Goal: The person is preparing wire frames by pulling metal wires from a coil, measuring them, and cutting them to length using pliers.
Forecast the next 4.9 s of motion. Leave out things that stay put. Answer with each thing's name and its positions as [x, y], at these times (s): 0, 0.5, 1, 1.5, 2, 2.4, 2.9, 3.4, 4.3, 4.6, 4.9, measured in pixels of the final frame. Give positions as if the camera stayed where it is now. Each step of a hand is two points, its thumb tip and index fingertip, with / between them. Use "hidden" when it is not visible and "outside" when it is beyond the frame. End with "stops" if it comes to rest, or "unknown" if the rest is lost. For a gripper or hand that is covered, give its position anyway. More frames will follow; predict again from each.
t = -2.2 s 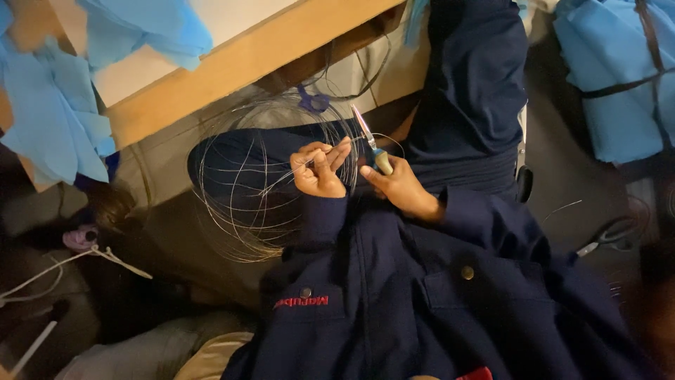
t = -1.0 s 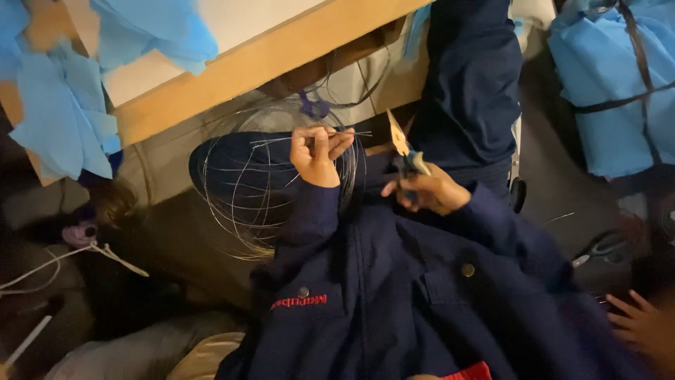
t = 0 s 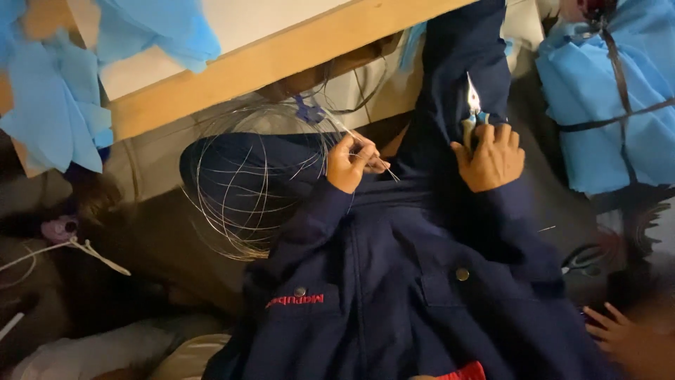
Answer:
coil of thin metal wire: [264, 177] [264, 182] [265, 182] [271, 175] [262, 180] [245, 182] [240, 182] [238, 184] [240, 185] [245, 181] [253, 181]
bunch of cut wire lengths: [356, 140] [365, 124] [376, 37] outside hidden hidden hidden hidden hidden hidden hidden
left hand: [377, 147]/[376, 150] [384, 161]/[380, 163] [373, 167]/[385, 167] [357, 181]/[369, 169] [347, 170]/[360, 171] [363, 147]/[374, 153] [387, 153]/[400, 153] [389, 140]/[393, 126] [370, 132]/[373, 129] [372, 129]/[374, 129] [343, 121]/[341, 117]
right hand: [451, 150]/[481, 136] [373, 146]/[377, 138] [375, 45]/[381, 48] outside unknown

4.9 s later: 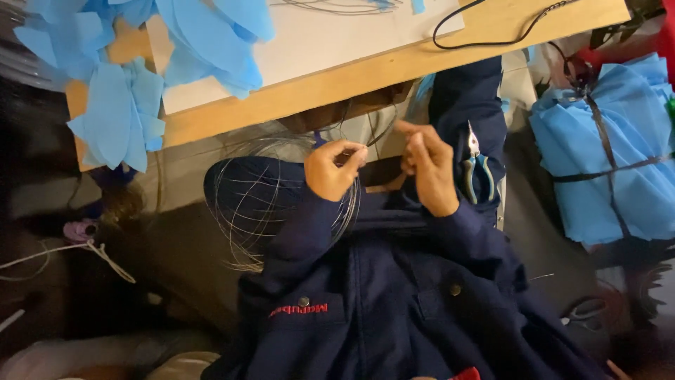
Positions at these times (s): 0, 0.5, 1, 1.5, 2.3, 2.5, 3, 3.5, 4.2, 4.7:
coil of thin metal wire: [283, 198] [284, 203] [283, 203] [283, 202] [283, 202] [283, 202] [283, 203] [289, 204] [299, 210] [293, 208]
left hand: [365, 154]/[364, 151] [364, 160]/[360, 155] [371, 166]/[367, 163] [370, 167]/[369, 167] [378, 171]/[376, 170] [375, 172]/[374, 171] [359, 180]/[360, 176] [287, 139]/[288, 149] [240, 118]/[253, 121] [244, 128]/[249, 125]
right hand: [414, 134]/[398, 125] [368, 161]/[370, 159] [370, 161]/[370, 158] [371, 153]/[371, 149] [371, 154]/[371, 152] [369, 155]/[371, 152] [359, 160]/[361, 160] [314, 206]/[308, 177] [350, 157]/[343, 146] [308, 208]/[308, 201]

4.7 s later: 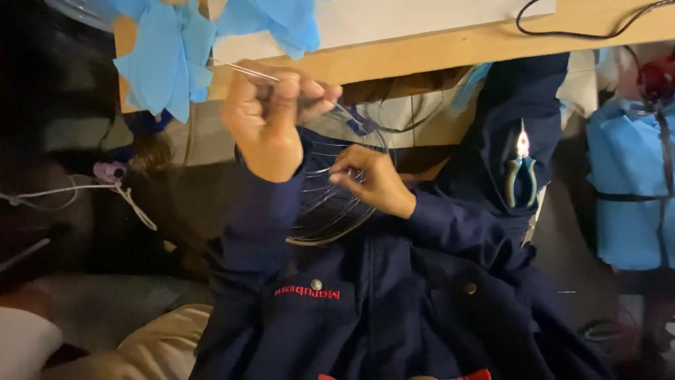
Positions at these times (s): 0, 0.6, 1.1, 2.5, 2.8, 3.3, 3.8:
left hand: [294, 79]/[298, 78] [123, 16]/[89, 29] outside [368, 124]/[372, 133] [375, 129]/[378, 138] [374, 133]/[376, 141] [382, 137]/[384, 140]
right hand: [334, 181]/[335, 174] [320, 166]/[316, 171] [324, 73]/[326, 80] [431, 168]/[425, 159] [419, 163]/[419, 156] [422, 163]/[423, 164] [425, 156]/[423, 161]

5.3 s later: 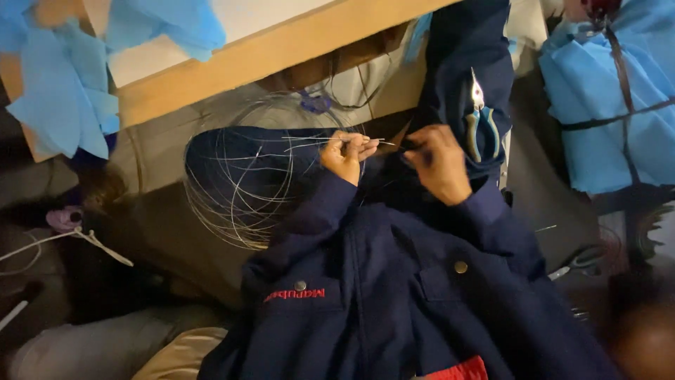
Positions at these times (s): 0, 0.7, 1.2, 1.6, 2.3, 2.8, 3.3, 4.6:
blue-handled needle-nose pliers: [480, 112] [448, 140] [388, 170] [384, 154] [378, 155] [378, 152] [381, 153] [394, 154]
coil of thin metal wire: [269, 172] [279, 166] [276, 168] [276, 168] [277, 169] [277, 167] [278, 168] [290, 172]
left hand: [356, 135]/[360, 139] [343, 139]/[345, 141] [335, 139]/[337, 143] [340, 145]/[340, 150] [342, 148]/[341, 153] [341, 147]/[341, 153] [341, 149]/[339, 152] [365, 143]/[367, 149]
right hand: [409, 149]/[414, 139] [436, 175]/[440, 166] [400, 208]/[390, 193] [388, 192]/[384, 180] [383, 193]/[379, 182] [376, 190]/[375, 179] [375, 188]/[378, 179] [380, 173]/[388, 181]

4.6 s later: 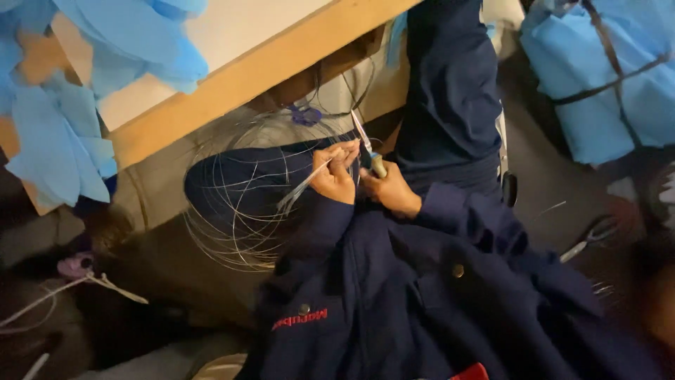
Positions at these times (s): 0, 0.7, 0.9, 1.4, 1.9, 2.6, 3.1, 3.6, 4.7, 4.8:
blue-handled needle-nose pliers: [370, 152] [398, 166] [405, 179] [396, 191] [471, 90] [460, 102] stops
coil of thin metal wire: [268, 190] [260, 190] [262, 189] [257, 193] [257, 191] [255, 191] [253, 190] [257, 186] [248, 192] [246, 193]
bunch of cut wire lengths: [311, 176] [304, 156] [309, 153] [329, 148] [333, 147] [338, 142] [348, 117] outside hidden hidden
left hand: [338, 147]/[342, 152] [334, 143]/[335, 150] [336, 143]/[336, 147] [357, 147]/[356, 151] [359, 147]/[359, 148] [380, 160]/[380, 163] [368, 154]/[376, 158] [366, 153]/[376, 156] [346, 141]/[351, 149] [346, 139]/[351, 148]
right hand: [363, 171]/[373, 177] [410, 197]/[400, 175] [423, 206]/[417, 197] [427, 219]/[418, 222] [462, 121]/[473, 114] [357, 150]/[356, 144] [350, 119]/[352, 117] outside [326, 155]/[335, 154] [322, 149]/[340, 156]

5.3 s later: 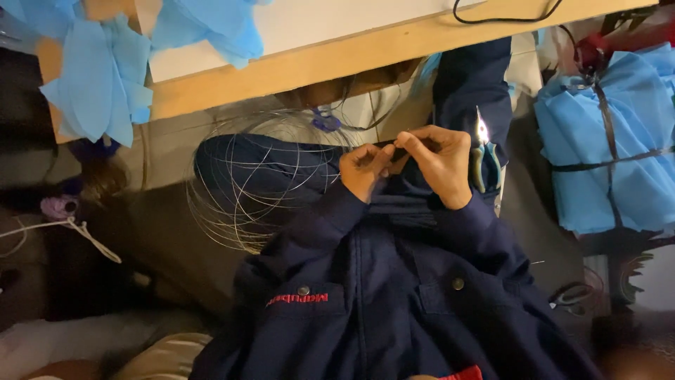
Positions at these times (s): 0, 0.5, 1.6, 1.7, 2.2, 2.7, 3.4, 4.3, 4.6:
coil of thin metal wire: [273, 182] [275, 180] [296, 175] [297, 173] [296, 168] [284, 170] [331, 199] [311, 189] [310, 189]
left hand: [390, 148]/[387, 163] [394, 147]/[390, 167] [354, 217]/[362, 213] [363, 215]/[368, 207] [409, 151]/[420, 149] [398, 152]/[398, 151] [443, 106]/[447, 98] [397, 144]/[394, 137] [396, 144]/[393, 139]
right hand: [397, 135]/[398, 143] [408, 123]/[407, 138] [487, 88]/[479, 99] [468, 92]/[462, 103] [443, 101]/[440, 111] [418, 103]/[420, 103] [535, 83]/[512, 53] [391, 155]/[393, 147] [392, 156]/[391, 150]

